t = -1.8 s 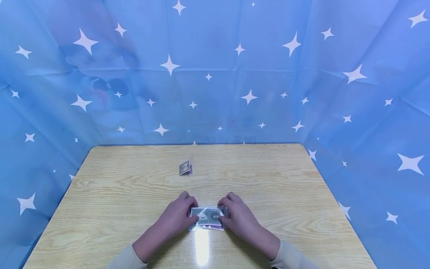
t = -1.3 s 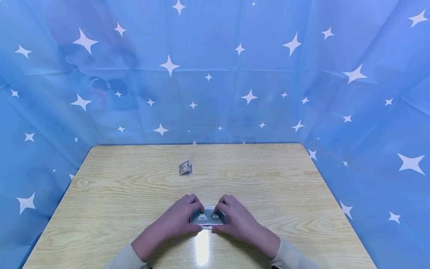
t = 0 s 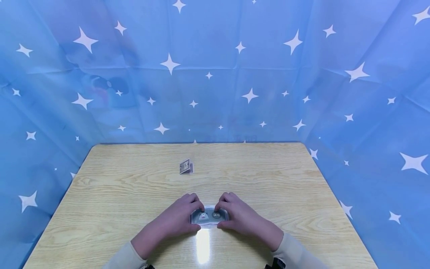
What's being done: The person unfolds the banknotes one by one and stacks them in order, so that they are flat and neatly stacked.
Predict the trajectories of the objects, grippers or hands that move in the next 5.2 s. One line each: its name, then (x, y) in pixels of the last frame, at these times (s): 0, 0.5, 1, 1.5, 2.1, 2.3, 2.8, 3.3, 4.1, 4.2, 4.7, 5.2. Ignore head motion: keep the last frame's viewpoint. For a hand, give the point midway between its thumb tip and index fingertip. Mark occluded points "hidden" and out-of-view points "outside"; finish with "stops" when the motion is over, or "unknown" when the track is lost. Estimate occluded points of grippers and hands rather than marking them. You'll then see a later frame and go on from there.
left hand: (207, 220) (211, 217) (210, 219) (205, 217) (202, 215) (202, 215) (204, 212) (201, 206) (188, 179) (187, 177) (186, 170) (188, 166)
right hand: (221, 220) (220, 219) (219, 219) (221, 217) (226, 215) (226, 215) (224, 212) (222, 206) (213, 182) (212, 180) (204, 168) (194, 163)

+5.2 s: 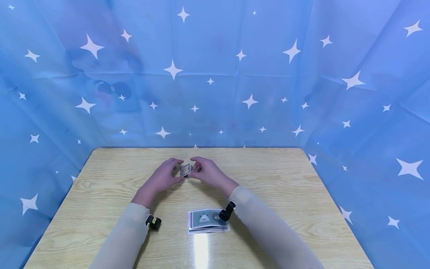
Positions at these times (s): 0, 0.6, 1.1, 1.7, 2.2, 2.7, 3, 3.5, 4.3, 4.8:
beige banknote: (186, 170) (186, 170) (188, 169) (192, 167) (196, 169) (199, 173) (198, 176) (200, 179) (201, 181) (202, 183)
left hand: (189, 170) (189, 172) (192, 172) (195, 169) (199, 171) (203, 175) (206, 175) (206, 178) stops
right hand: (194, 167) (191, 169) (193, 167) (199, 164) (206, 165) (211, 168) (213, 171) (215, 175) (218, 178) (219, 182)

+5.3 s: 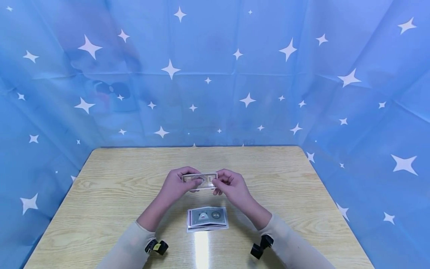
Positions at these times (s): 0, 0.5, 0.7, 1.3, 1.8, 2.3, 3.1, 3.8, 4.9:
beige banknote: (201, 182) (202, 183) (202, 183) (203, 185) (205, 190) (208, 204) (207, 216) stops
left hand: (207, 178) (208, 181) (208, 183) (207, 181) (204, 188) (202, 201) (201, 212) (201, 214) (210, 221)
right hand: (218, 181) (216, 180) (216, 180) (217, 183) (221, 187) (224, 202) (222, 213) (222, 214) (215, 219)

